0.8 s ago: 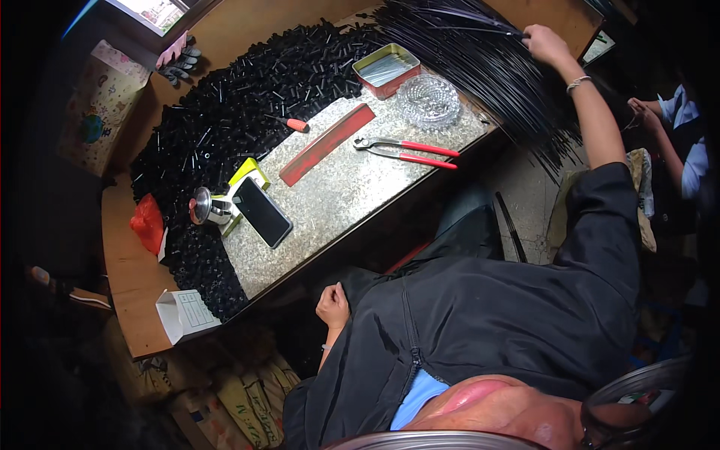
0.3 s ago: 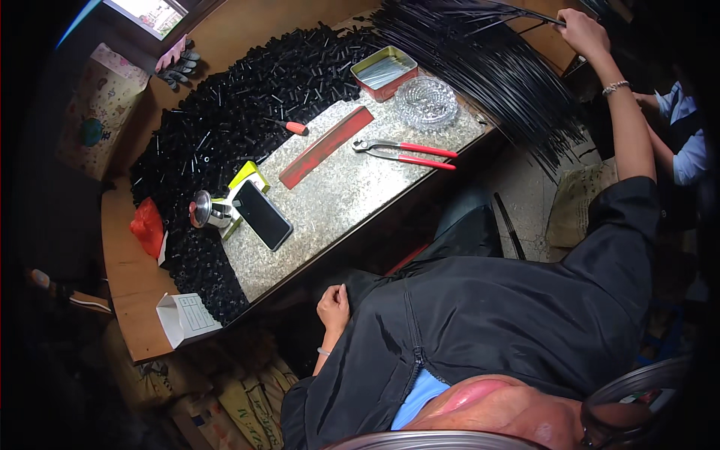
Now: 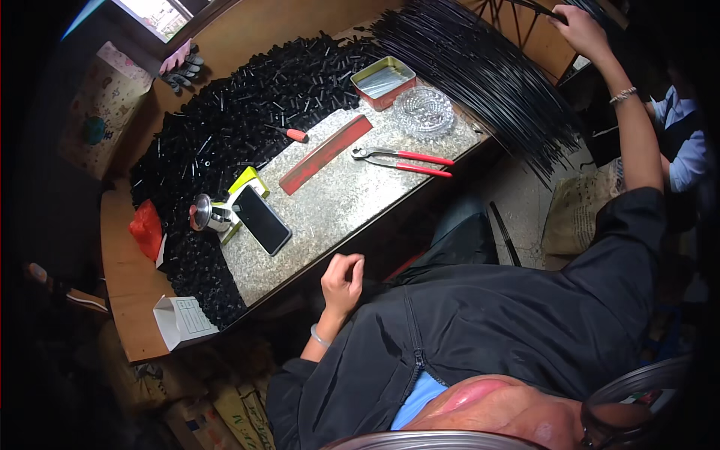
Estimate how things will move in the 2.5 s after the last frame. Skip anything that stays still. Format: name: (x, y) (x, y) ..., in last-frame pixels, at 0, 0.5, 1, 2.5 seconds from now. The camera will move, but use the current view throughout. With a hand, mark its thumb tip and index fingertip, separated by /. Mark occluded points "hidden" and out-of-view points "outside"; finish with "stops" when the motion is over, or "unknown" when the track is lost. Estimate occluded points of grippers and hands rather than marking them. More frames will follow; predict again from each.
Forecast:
bunch of thin black rods: (526, 6) (365, 44) (332, 131) (339, 198)
left hand: (360, 260)/(358, 258) (430, 102)/(339, 39) (313, 121)/(311, 95) (374, 236)/(386, 212)
right hand: (549, 18)/(558, 19) (447, 63)/(457, 58) (432, 169)/(427, 176) (411, 241)/(407, 229)

